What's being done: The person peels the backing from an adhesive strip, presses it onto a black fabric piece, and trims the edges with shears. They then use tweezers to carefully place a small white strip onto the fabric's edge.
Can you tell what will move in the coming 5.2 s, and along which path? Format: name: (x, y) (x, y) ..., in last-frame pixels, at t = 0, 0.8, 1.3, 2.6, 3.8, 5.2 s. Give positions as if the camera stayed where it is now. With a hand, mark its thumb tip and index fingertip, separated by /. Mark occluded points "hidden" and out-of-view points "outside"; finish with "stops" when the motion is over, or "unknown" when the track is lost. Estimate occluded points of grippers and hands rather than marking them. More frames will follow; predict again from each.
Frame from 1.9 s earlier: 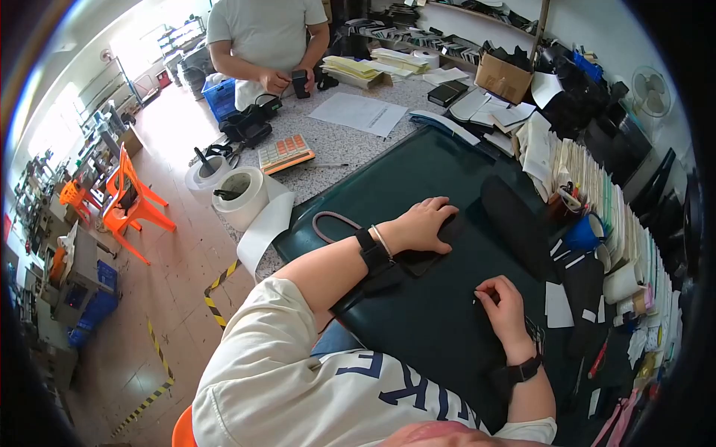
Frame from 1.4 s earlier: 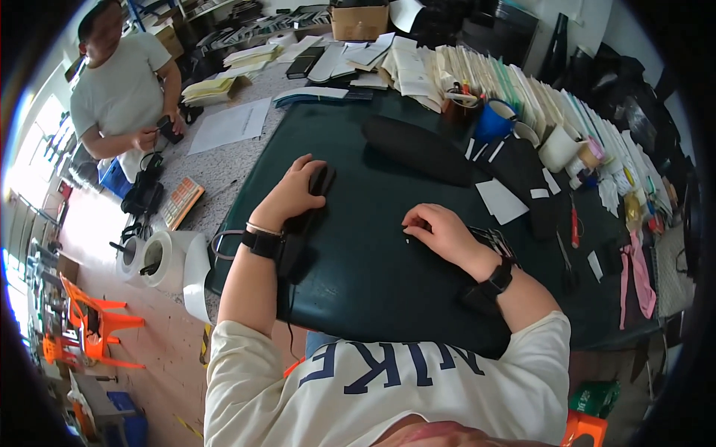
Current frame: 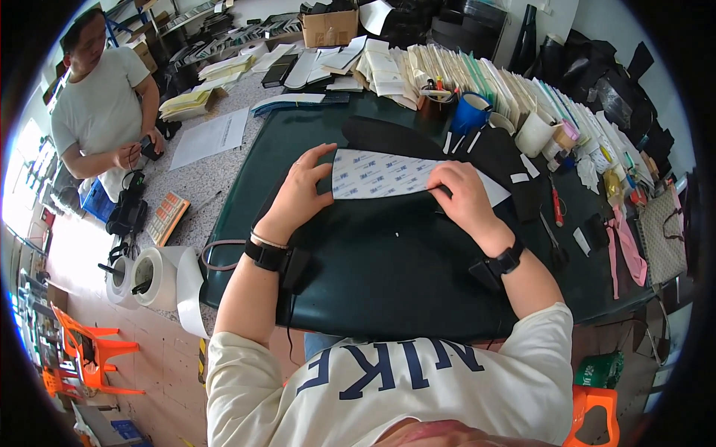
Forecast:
black adhesive-backed fabric piece: (403, 175) (426, 184) (443, 194) (427, 213) (420, 268) (423, 249)
small pink-handled thread shears: hidden hidden hidden hidden (487, 225) (523, 209)
left hand: (336, 196)/(336, 152) (347, 197)/(372, 159) (333, 197)/(361, 165) (377, 213)/(350, 213) (377, 261)/(354, 245) (389, 297)/(403, 260)
right hand: (430, 190)/(433, 185) (471, 209)/(467, 207) (467, 224)/(464, 223) (477, 221)/(482, 207) (436, 260)/(448, 254) (532, 212)/(531, 211)

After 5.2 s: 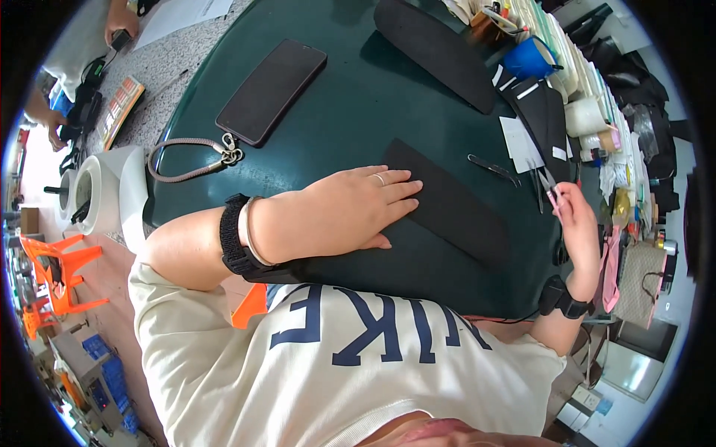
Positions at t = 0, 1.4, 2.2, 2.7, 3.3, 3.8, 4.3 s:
small pink-handled thread shears: (550, 190) (416, 119) (408, 125) (403, 124) (414, 131) (388, 163) (383, 164)
right hand: (557, 198)/(556, 195) (421, 134)/(408, 115) (419, 130)/(408, 117) (413, 128)/(406, 117) (425, 142)/(410, 119) (401, 171)/(387, 153) (400, 168)/(385, 156)

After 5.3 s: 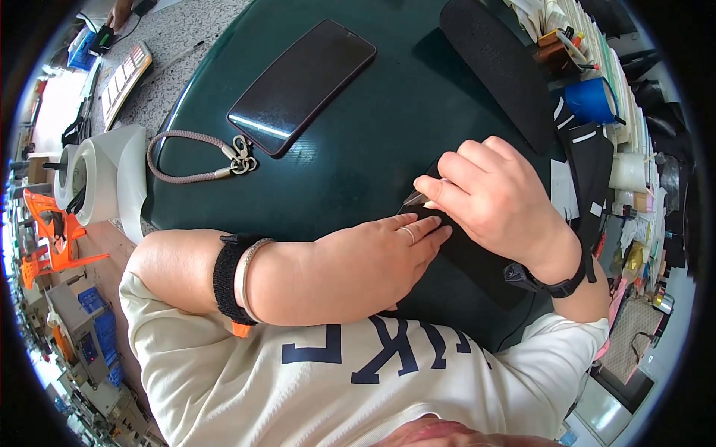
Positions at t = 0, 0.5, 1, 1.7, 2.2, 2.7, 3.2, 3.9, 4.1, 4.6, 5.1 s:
small pink-handled thread shears: (422, 198) (410, 200) (447, 177) (460, 152) (452, 155) (490, 148) (565, 289) stops
black curved-tip tweezers: hidden hidden hidden hidden hidden hidden (517, 212) (528, 201) (483, 173) (471, 182) (449, 201)
right hand: (436, 199)/(429, 182) (430, 197)/(421, 184) (459, 183)/(447, 163) (463, 162)/(459, 140) (459, 161)/(456, 144) (490, 159)/(492, 143) (557, 286)/(566, 273) (542, 196)/(539, 180) (492, 193)/(486, 169) (464, 193)/(461, 172) (450, 208)/(446, 188)

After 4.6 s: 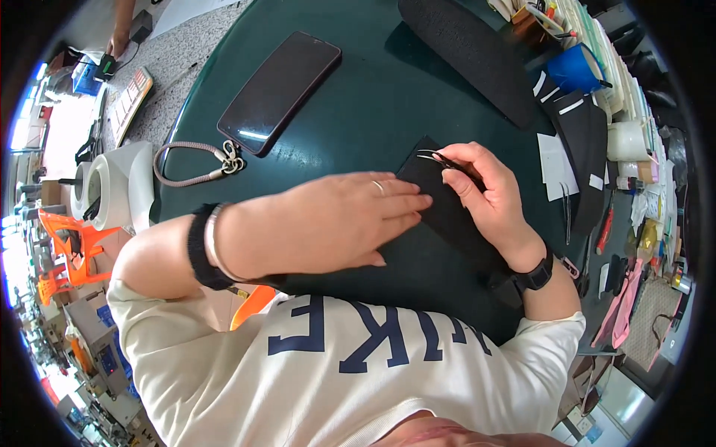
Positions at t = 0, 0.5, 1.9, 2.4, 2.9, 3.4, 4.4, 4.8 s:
black curved-tip tweezers: (456, 167) (437, 187) (429, 194) (433, 186) (483, 136) (513, 140) (460, 153) (454, 161)
thin black fabric offcut strip: hidden hidden hidden hidden (436, 145) (417, 151) (413, 159) (411, 167)
left hand: (373, 260)/(416, 215) (346, 246)/(396, 199) (359, 258)/(398, 195) unknown
right hand: (444, 174)/(439, 155) (433, 191)/(423, 171) (430, 196)/(419, 182) (435, 190)/(423, 177) (479, 141)/(473, 131) (500, 133)/(502, 134) (441, 148)/(434, 141) (437, 154)/(425, 146)

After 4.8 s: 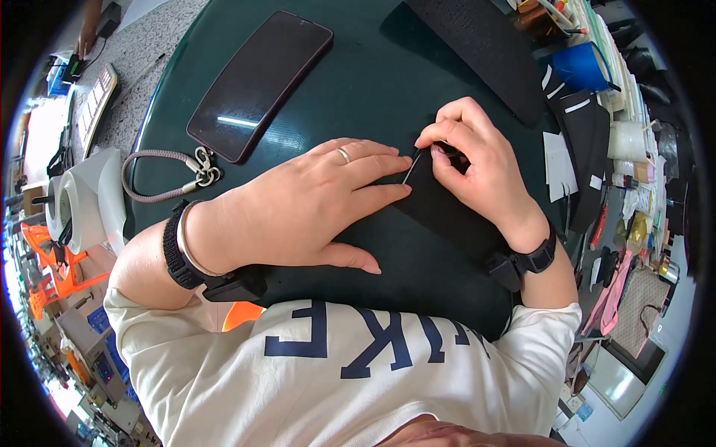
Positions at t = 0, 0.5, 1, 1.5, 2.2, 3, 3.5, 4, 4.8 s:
black curved-tip tweezers: (452, 155) (449, 160) (447, 163) (443, 166) (442, 170) (466, 174) (463, 183) (464, 183) (445, 156)
thin black fabric offcut strip: (411, 167) (408, 172) (404, 180) (403, 179) (402, 177) (414, 158) (411, 159) (407, 167) (408, 166)
left hand: (369, 264)/(408, 187) (370, 261)/(401, 197) (365, 264)/(396, 208) (360, 270)/(393, 215) (360, 270)/(390, 219) (375, 254)/(413, 189) (368, 262)/(406, 188) (358, 279)/(397, 204) (350, 285)/(395, 213)
right hand: (437, 150)/(425, 143) (438, 158)/(425, 152) (436, 159)/(423, 156) (434, 162)/(420, 161) (434, 158)/(421, 156) (454, 158)/(428, 140) (470, 171)/(425, 143) (467, 166)/(428, 144) (447, 165)/(427, 137)

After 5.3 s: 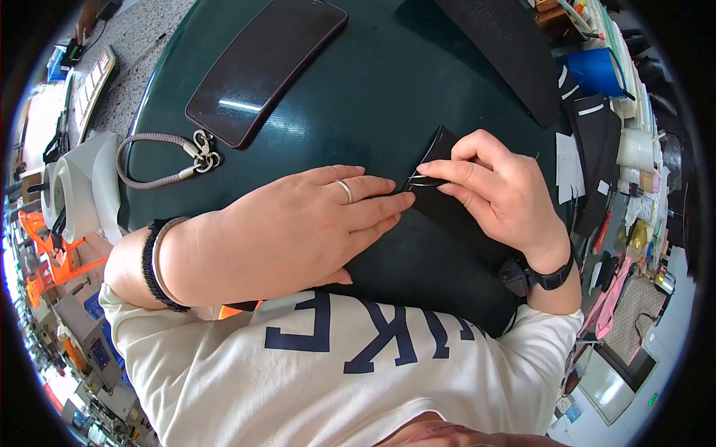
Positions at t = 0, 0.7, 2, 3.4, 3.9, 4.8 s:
black curved-tip tweezers: (436, 181) (433, 187) (450, 140) (580, 100) (496, 34) (544, 121)
thin black fabric offcut strip: (425, 154) (425, 157) (428, 147) (547, 194) (436, 146) (437, 104)
left hand: (337, 280)/(396, 216) (346, 272)/(395, 213) (378, 269)/(423, 182) (407, 213)/(436, 152) (431, 171)/(431, 148) (427, 103)/(428, 101)
right hand: (446, 184)/(427, 168) (445, 187)/(425, 176) (463, 144)/(450, 128) (595, 106)/(567, 58) (530, 44)/outside (538, 132)/(525, 77)

